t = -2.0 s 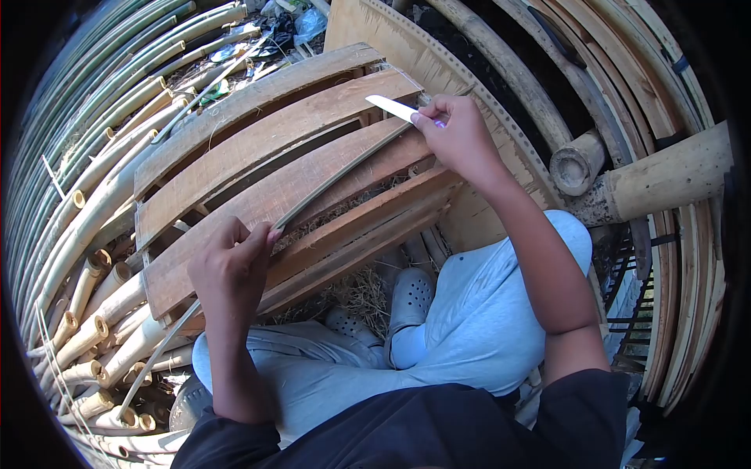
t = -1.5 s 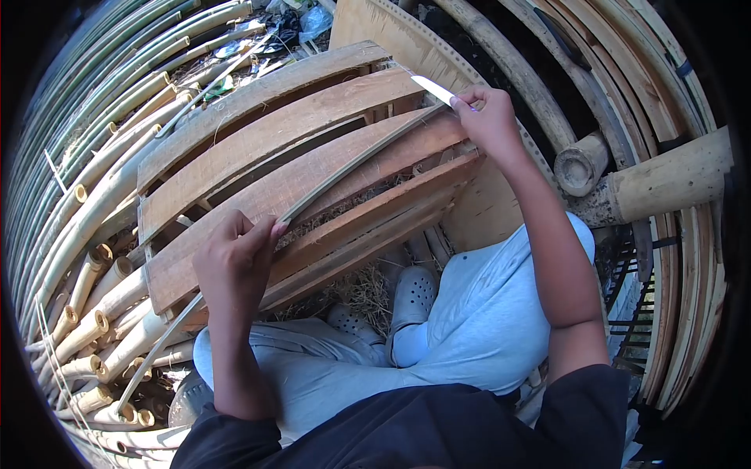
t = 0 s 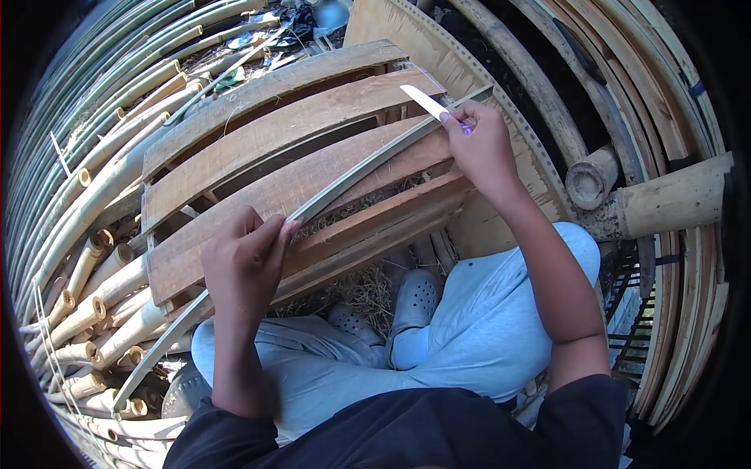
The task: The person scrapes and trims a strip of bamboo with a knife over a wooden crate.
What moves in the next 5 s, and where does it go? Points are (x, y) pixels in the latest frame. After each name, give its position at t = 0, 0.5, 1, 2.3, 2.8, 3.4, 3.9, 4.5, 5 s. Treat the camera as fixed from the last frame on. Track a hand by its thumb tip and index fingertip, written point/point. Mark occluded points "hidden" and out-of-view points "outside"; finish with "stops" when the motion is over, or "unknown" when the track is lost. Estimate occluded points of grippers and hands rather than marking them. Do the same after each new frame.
long thin bamboo strip: (312, 206) (313, 206) (314, 207) (314, 214) (325, 193) stops
knife with pink patterned handle: (435, 109) (364, 155) (374, 151) (429, 100) (447, 98) (443, 106) (443, 99) (377, 138) (397, 124)
left hand: (292, 227)/(279, 224) (292, 228)/(280, 224) (291, 226)/(279, 221) (301, 247)/(294, 220) (271, 242)/(271, 227) (273, 225)/(264, 218) stops
right hand: (443, 116)/(449, 125) (377, 165)/(384, 169) (391, 149)/(397, 154) (444, 122)/(440, 105) (457, 114)/(459, 101) (450, 114)/(456, 113) (452, 106)/(457, 113) (388, 149)/(394, 153) (405, 133)/(412, 142)

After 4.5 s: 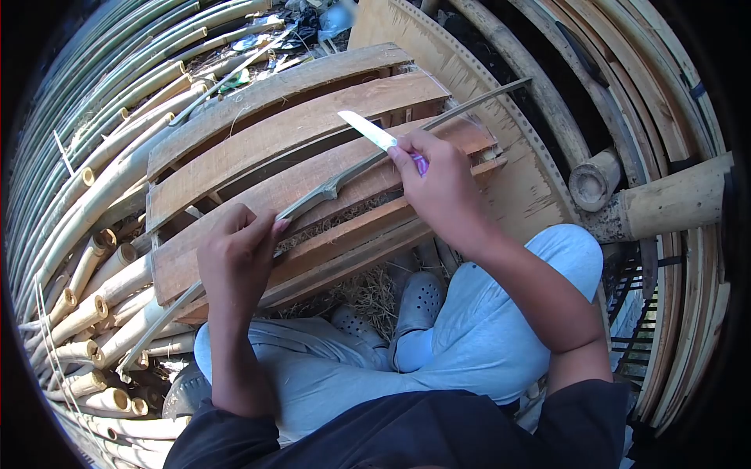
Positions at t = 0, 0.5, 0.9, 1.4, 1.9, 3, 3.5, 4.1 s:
long thin bamboo strip: (327, 188) (328, 190) (329, 189) (329, 189) (330, 187) (328, 186) (330, 184) (363, 159)
knife with pink patterned handle: (384, 140) (404, 126) (411, 123) (349, 175) (373, 149) (363, 165) (370, 160) (443, 115)
right hand: (394, 150)/(400, 154) (411, 135)/(418, 144) (411, 137)/(415, 144) (367, 184)/(370, 186) (388, 159)/(391, 161) (398, 165)/(397, 155) (399, 151)/(403, 147) (471, 112)/(467, 104)

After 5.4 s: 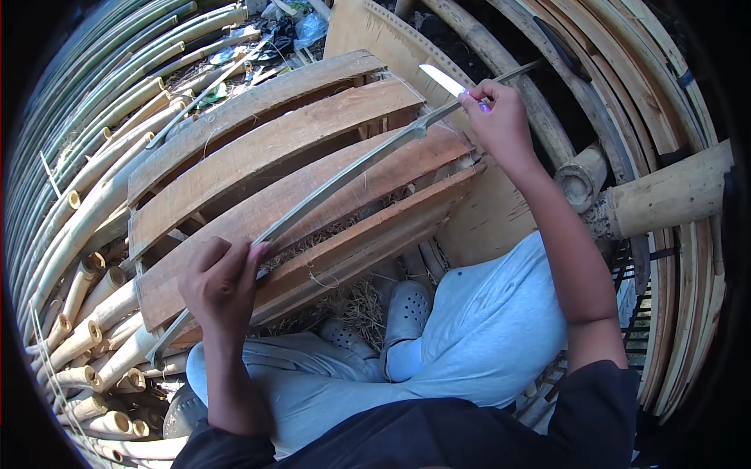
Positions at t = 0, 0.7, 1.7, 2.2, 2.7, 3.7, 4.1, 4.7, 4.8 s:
long thin bamboo strip: (352, 170) (343, 175) (333, 185) (333, 189) (332, 189) (333, 186) (336, 170) (338, 163) (339, 163)
knife with pink patterned handle: (455, 89) (399, 122) (349, 159) (370, 140) (360, 148) (358, 154) (410, 92) (426, 90) (422, 88)
right hand: (456, 100)/(464, 105) (417, 128)/(425, 132) (367, 163)/(370, 165) (383, 149)/(392, 149) (371, 159)/(377, 162) (394, 146)/(391, 145) (424, 103)/(430, 91) (433, 95)/(440, 101) (430, 93)/(437, 99)

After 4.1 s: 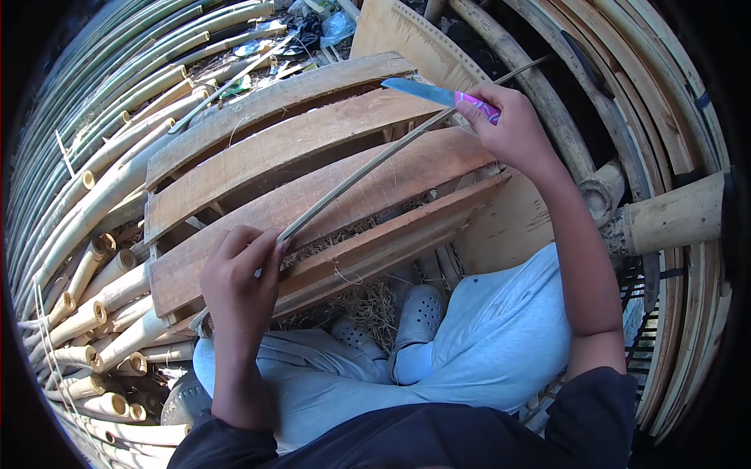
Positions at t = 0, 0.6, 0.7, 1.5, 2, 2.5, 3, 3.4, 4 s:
long thin bamboo strip: (368, 168) (370, 161) (371, 161) (370, 163) (368, 165) (364, 169) (356, 175) (348, 183) (363, 169)
knife with pink patterned handle: (444, 97) (458, 96) (454, 94) (456, 95) (388, 140) (379, 149) (365, 163) (359, 174) (387, 144)
right hand: (457, 108)/(462, 98) (464, 102)/(470, 108) (462, 100)/(467, 105) (460, 103)/(465, 109) (405, 144)/(412, 146) (390, 161)/(395, 159) (390, 165)/(393, 160) (383, 176)/(387, 171) (399, 153)/(403, 148)

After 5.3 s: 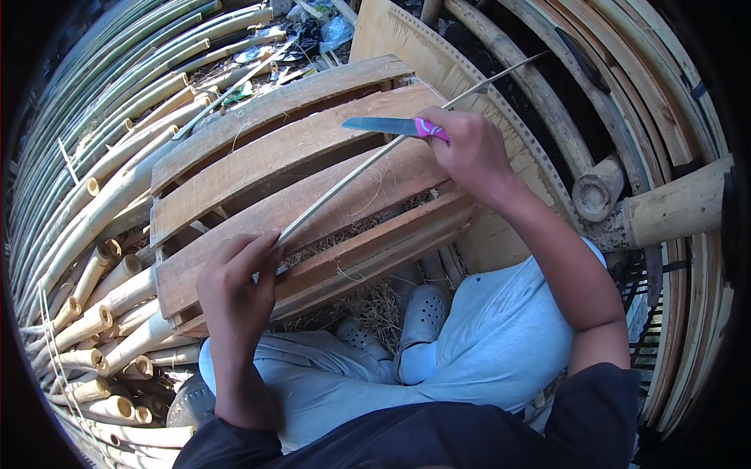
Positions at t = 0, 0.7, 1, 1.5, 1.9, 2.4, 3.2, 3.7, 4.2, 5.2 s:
long thin bamboo strip: (370, 162) (368, 158) (368, 153) (364, 157) (363, 157) (348, 175) (349, 203) (378, 185) (375, 171) (372, 160)
knife with pink patterned handle: (401, 127) (441, 90) (463, 85) (420, 110) (397, 125) (363, 163) (352, 186) (450, 99) (433, 126) (454, 93)
left hand: (274, 250)/(275, 233) (267, 257)/(276, 230) (270, 245)/(272, 224) (273, 248)/(275, 228) (270, 244)/(271, 226) (274, 248)/(273, 233) (282, 268)/(283, 242) (290, 259)/(284, 247) (281, 255)/(270, 246) (272, 243)/(263, 236)
right hand: (432, 127)/(425, 122) (460, 101)/(459, 90) (469, 93)/(476, 95) (419, 131)/(423, 132) (400, 149)/(405, 146) (391, 160)/(401, 156) (383, 181)/(381, 169) (455, 123)/(469, 121) (455, 114)/(460, 113) (459, 99)/(464, 117)

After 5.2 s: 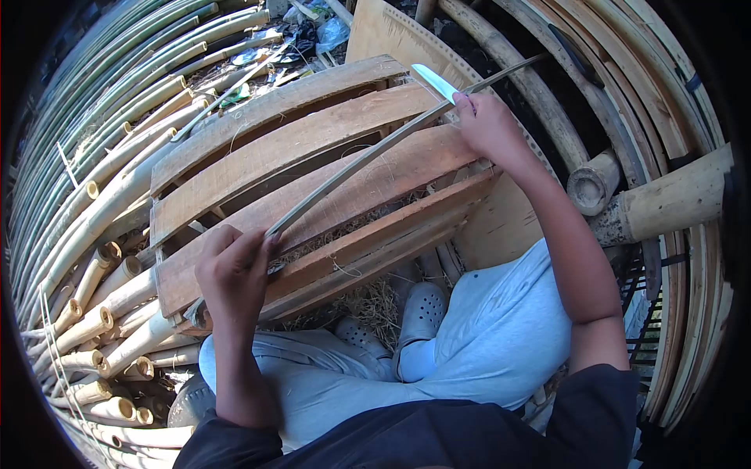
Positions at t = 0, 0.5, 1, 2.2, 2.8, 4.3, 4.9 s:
knife with pink patterned handle: (447, 90) (452, 88) (432, 100) (408, 114) (409, 113) (454, 91) (451, 89)
right hand: (452, 97)/(458, 114) (454, 94)/(458, 119) (450, 98)/(454, 131) (425, 116)/(437, 141) (419, 117)/(427, 144) (453, 94)/(460, 126) (445, 94)/(455, 130)

